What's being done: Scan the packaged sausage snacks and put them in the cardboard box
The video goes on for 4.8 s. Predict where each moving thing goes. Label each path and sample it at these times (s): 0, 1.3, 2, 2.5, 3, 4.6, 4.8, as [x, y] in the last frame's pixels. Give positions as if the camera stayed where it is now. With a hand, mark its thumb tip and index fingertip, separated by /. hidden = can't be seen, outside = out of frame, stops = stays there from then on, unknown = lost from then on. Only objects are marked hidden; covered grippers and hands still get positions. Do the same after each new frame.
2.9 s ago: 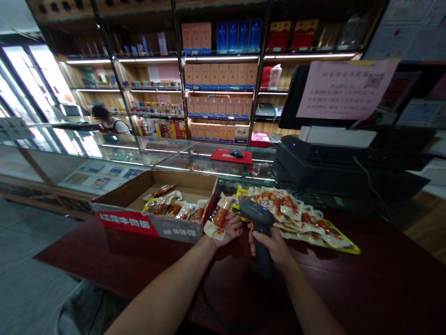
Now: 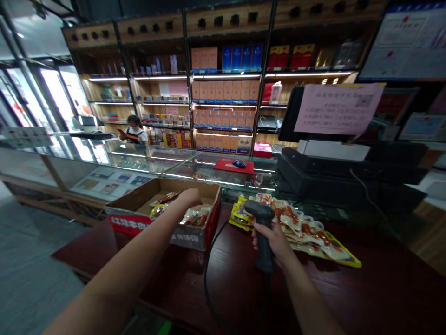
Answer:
black handheld barcode scanner: [263, 230] [257, 233] [253, 239] [255, 236] [265, 221] [247, 233] [248, 233]
white sausage snack packet: hidden [229, 216] [225, 223] [225, 222] [244, 202] hidden hidden
white sausage snack packet: [203, 218] [203, 218] [203, 218] [203, 218] [203, 218] [203, 211] [201, 197]
left hand: [203, 204]/[198, 204] [233, 214]/[224, 214] [225, 231]/[224, 224] [227, 231]/[225, 223] [244, 204]/[241, 197] [205, 217]/[203, 214] [202, 203]/[198, 203]
right hand: [254, 222]/[255, 228] [248, 230]/[250, 232] [244, 233]/[245, 236] [246, 231]/[247, 233] [256, 215]/[256, 216] [238, 226]/[239, 229] [239, 226]/[241, 228]

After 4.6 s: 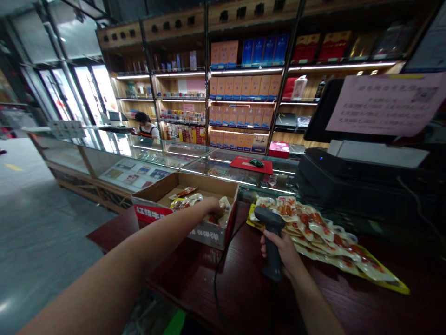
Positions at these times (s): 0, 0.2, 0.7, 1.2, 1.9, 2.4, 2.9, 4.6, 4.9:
black handheld barcode scanner: [272, 237] [274, 238] [283, 233] [272, 239] [276, 239] [312, 235] [310, 234] [269, 239] [274, 236]
white sausage snack packet: [222, 208] [220, 195] [249, 218] [236, 219] [238, 220] [271, 202] [269, 204] hidden hidden
white sausage snack packet: hidden hidden [199, 210] [199, 210] [199, 210] [199, 210] [199, 210] hidden [246, 203]
left hand: [223, 215]/[222, 212] [220, 200]/[217, 199] [251, 229]/[248, 219] [236, 224]/[234, 218] [240, 227]/[236, 219] [270, 209]/[265, 200] [269, 205]/[268, 202] unknown
right hand: [263, 229]/[263, 232] [264, 230]/[264, 231] [276, 230]/[272, 228] [263, 235]/[261, 234] [266, 231]/[265, 231] [300, 225]/[301, 229] [298, 226]/[299, 231] [260, 233]/[259, 233] [266, 231]/[264, 230]

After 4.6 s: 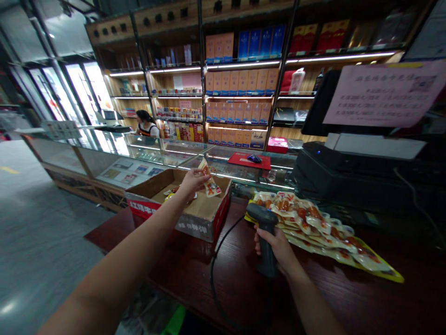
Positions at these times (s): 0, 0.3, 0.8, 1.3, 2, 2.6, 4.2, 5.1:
black handheld barcode scanner: [266, 234] [271, 231] [267, 236] [266, 251] [270, 243] [330, 232] [265, 232] [283, 235]
white sausage snack packet: hidden [240, 199] [236, 215] [233, 216] [240, 215] [288, 194] hidden hidden
white sausage snack packet: [185, 200] [185, 200] [185, 200] [185, 200] [185, 200] [185, 200] hidden [244, 216]
right hand: [257, 228]/[256, 228] [263, 226]/[261, 225] [257, 233]/[256, 231] [254, 250]/[257, 250] [259, 236]/[259, 239] [314, 220]/[317, 226] [256, 224]/[257, 227] [274, 231]/[272, 229]

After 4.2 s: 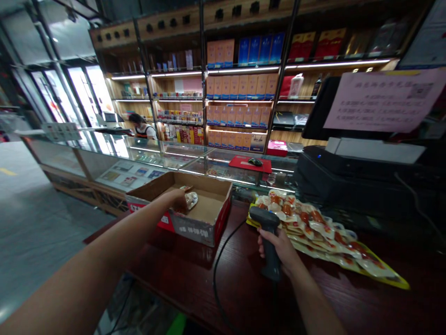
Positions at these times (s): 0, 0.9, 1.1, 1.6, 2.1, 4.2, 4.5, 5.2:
black handheld barcode scanner: [268, 236] [287, 240] [285, 240] [285, 241] [285, 238] [246, 232] [257, 230] [270, 241]
yellow-edged snack packet: [180, 205] [180, 205] [180, 205] [180, 205] [180, 205] hidden [204, 174] [241, 219]
right hand: [259, 228]/[260, 232] [278, 236]/[275, 234] [275, 237]/[273, 237] [275, 238]/[273, 238] [275, 231]/[273, 233] [236, 225]/[237, 227] [248, 223]/[249, 225] [261, 236]/[260, 236]

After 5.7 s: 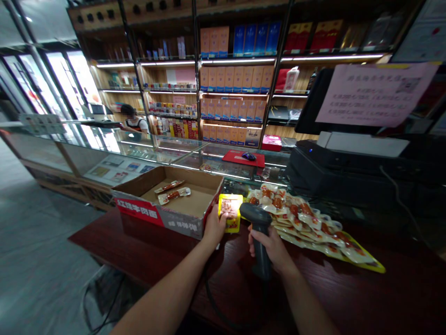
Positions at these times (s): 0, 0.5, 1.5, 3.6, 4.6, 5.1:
black handheld barcode scanner: [260, 234] [272, 228] [352, 254] [258, 226] [262, 227] [258, 230]
yellow-edged snack packet: [230, 213] [235, 213] [298, 203] stops
white sausage snack packet: [174, 195] [174, 195] [174, 195] [194, 200] [224, 217] [222, 217]
left hand: [226, 214]/[226, 209] [232, 212]/[230, 205] [286, 200]/[284, 193] [206, 199]/[200, 196] [226, 206]/[233, 208] [223, 205]/[226, 211]
right hand: [250, 229]/[250, 230] [263, 222]/[261, 223] [336, 240]/[333, 244] [249, 219]/[249, 220] [252, 221]/[252, 221] [248, 223]/[248, 227]

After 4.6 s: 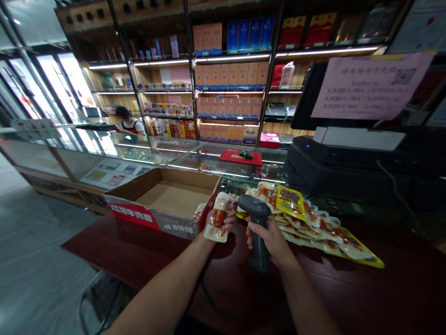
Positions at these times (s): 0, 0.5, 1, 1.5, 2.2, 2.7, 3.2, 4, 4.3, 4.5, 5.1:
black handheld barcode scanner: [258, 227] [254, 230] [257, 229] [314, 225] [299, 229] [256, 233] [259, 232] [262, 231] [260, 234] stops
white sausage snack packet: [220, 218] [218, 218] [220, 218] [269, 194] stops
white sausage snack packet: [200, 211] [200, 211] [200, 211] hidden hidden hidden [197, 196] [223, 210] stops
left hand: [222, 207]/[229, 208] [219, 206]/[223, 212] [222, 207]/[224, 210] [268, 187]/[267, 188] [248, 181]/[244, 178] unknown
right hand: [248, 222]/[248, 222] [244, 224]/[244, 228] [247, 222]/[247, 225] [301, 215]/[303, 221] [286, 219]/[287, 224] [246, 225]/[246, 227] [250, 227]/[251, 227] stops

